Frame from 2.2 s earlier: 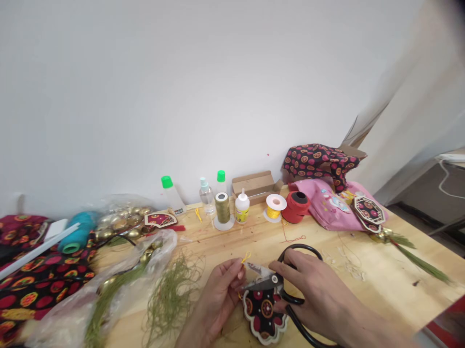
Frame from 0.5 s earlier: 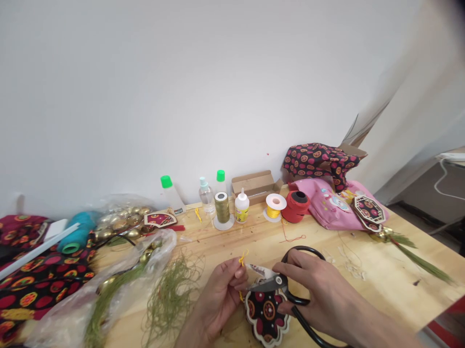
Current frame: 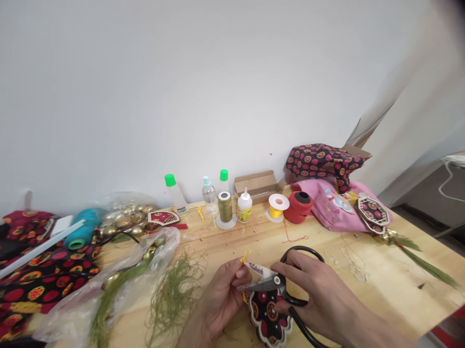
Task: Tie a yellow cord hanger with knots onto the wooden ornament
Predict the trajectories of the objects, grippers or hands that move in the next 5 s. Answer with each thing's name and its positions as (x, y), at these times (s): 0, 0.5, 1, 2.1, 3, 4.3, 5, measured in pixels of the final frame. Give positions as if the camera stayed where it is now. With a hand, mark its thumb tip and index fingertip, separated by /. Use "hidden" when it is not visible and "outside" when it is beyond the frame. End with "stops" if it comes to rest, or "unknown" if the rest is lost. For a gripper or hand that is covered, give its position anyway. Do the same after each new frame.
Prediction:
black-handled scissors: (278, 282) (278, 281) (279, 275) (278, 273) (281, 277) (277, 260) (283, 261)
left hand: (242, 259)/(241, 278) (240, 260)/(238, 269) (240, 259)/(236, 267) (240, 259)/(238, 268) (240, 261)/(237, 271) (244, 263)/(242, 270) (246, 262)/(243, 275)
right hand: (280, 302)/(272, 277) (282, 297)/(271, 273) (288, 281)/(275, 265) (287, 278)/(276, 263) (288, 291)/(278, 277) (291, 256)/(278, 250) (299, 263)/(288, 259)

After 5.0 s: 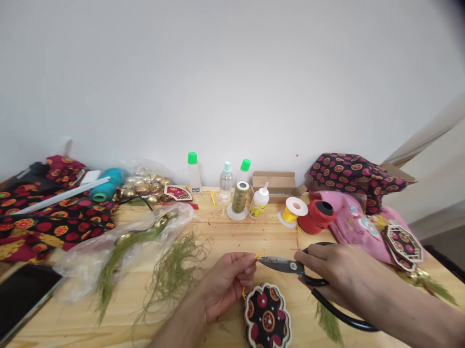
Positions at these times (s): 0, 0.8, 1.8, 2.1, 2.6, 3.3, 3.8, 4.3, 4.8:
black-handled scissors: (294, 267) (293, 264) (293, 263) (298, 261) (294, 256) (287, 262) stops
flower-shaped wooden ornament with yellow cord: (267, 318) (265, 315) (266, 315) (266, 314) (267, 316) (265, 317) (265, 316) (265, 315) (261, 310)
left hand: (255, 256)/(249, 268) (259, 260)/(257, 271) (256, 258)/(254, 264) (251, 254)/(245, 265) (247, 254)/(240, 263) (246, 254)/(240, 261) (247, 255)/(241, 262) (250, 255)/(243, 265) (250, 256)/(246, 266)
right hand: (312, 274)/(301, 266) (318, 266)/(313, 275) (312, 292)/(309, 268) (316, 291)/(307, 262) (297, 275)/(291, 246) (292, 276)/(283, 249) (292, 274)/(283, 248) (296, 272)/(284, 247) (296, 271)/(285, 249)

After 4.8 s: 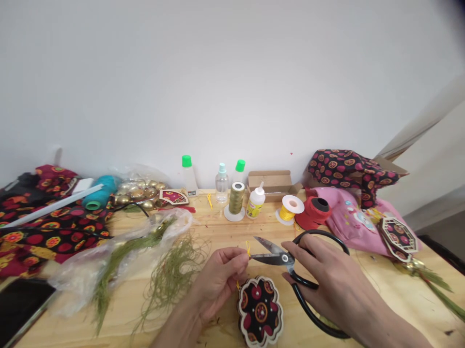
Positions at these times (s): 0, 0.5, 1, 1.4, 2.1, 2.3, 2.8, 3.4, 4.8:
black-handled scissors: (286, 259) (287, 259) (286, 259) (285, 261) (285, 270) (285, 270) (284, 270) (283, 269) (285, 265)
right hand: (294, 270)/(282, 248) (294, 268)/(283, 247) (293, 268)/(282, 247) (292, 274)/(283, 250) (294, 280)/(283, 259) (295, 280)/(283, 260) (294, 279)/(282, 259) (294, 279)/(283, 260) (302, 270)/(289, 262)

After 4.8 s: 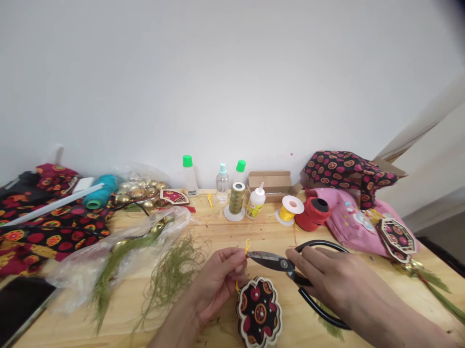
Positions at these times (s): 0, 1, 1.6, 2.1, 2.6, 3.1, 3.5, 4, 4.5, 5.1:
black-handled scissors: (285, 265) (287, 269) (292, 267) (307, 270) (365, 278) (411, 286) (357, 285) (302, 264) (296, 259) (292, 258)
flower-shaped wooden ornament with yellow cord: (259, 311) (254, 307) (261, 308) (273, 313) (317, 313) (345, 323) (306, 326) (269, 308) (262, 298) (267, 300)
left hand: (246, 253)/(241, 267) (252, 258)/(247, 285) (255, 259)/(256, 277) (264, 265)/(261, 285) (316, 267)/(317, 292) (351, 276)/(345, 302) (312, 274)/(305, 295) (266, 258)/(268, 273) (250, 251)/(254, 256) (254, 251)/(259, 261)
right hand: (301, 269)/(288, 262) (303, 273)/(288, 260) (311, 272)/(294, 255) (329, 275)/(306, 259) (396, 283)/(360, 272) (455, 290)/(400, 278) (381, 286)/(356, 278) (318, 267)/(303, 258) (306, 266)/(295, 250) (305, 266)/(290, 250)

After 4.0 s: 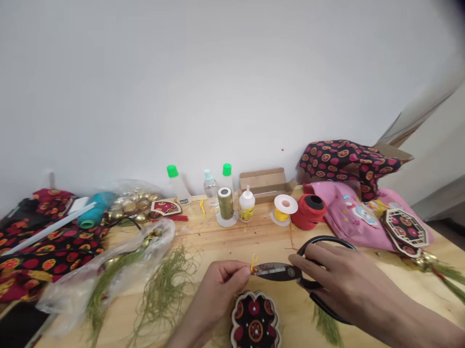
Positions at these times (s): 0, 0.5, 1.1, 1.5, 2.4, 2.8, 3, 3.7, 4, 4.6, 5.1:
black-handled scissors: (291, 273) (286, 266) (283, 265) (280, 265) (277, 268) (277, 271) (282, 271) stops
flower-shaped wooden ornament with yellow cord: (255, 324) (249, 312) (252, 315) (250, 314) (247, 314) (248, 315) stops
left hand: (253, 268)/(256, 284) (238, 261)/(242, 265) (241, 261)/(247, 271) (241, 263)/(242, 275) (242, 262)/(247, 275) (242, 264)/(247, 273) (240, 263)/(244, 273) (241, 268)/(245, 277) (243, 270)/(247, 279) (244, 269)/(246, 286) (245, 270)/(240, 290)
right hand: (308, 275)/(292, 266) (297, 274)/(284, 257) (297, 273)/(281, 256) (295, 271)/(278, 254) (286, 276)/(274, 262) (284, 282)/(274, 267) (290, 278)/(277, 263) (287, 276)/(277, 262) (296, 276)/(277, 259) (298, 276)/(279, 257) (300, 274)/(280, 257)

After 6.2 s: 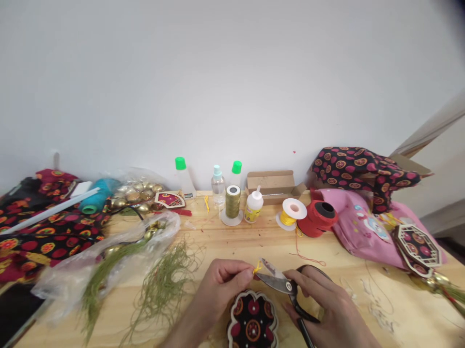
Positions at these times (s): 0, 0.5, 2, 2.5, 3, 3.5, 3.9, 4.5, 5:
black-handled scissors: (289, 287) (293, 286) (292, 294) (294, 290) (295, 287) (295, 287) (292, 284) (300, 280) (297, 287)
flower-shaped wooden ornament with yellow cord: (253, 323) (256, 327) hidden (252, 326) (253, 328) (253, 331) (250, 329) (251, 330) (253, 332)
left hand: (254, 272)/(261, 287) (251, 270)/(257, 274) unknown
right hand: (295, 298)/(282, 277) (301, 295)/(288, 274) (311, 307)/(292, 277) (314, 302)/(294, 277) (324, 300)/(297, 274) (332, 298)/(298, 273) (328, 297)/(303, 284) (319, 285)/(302, 270) (322, 296)/(296, 275)

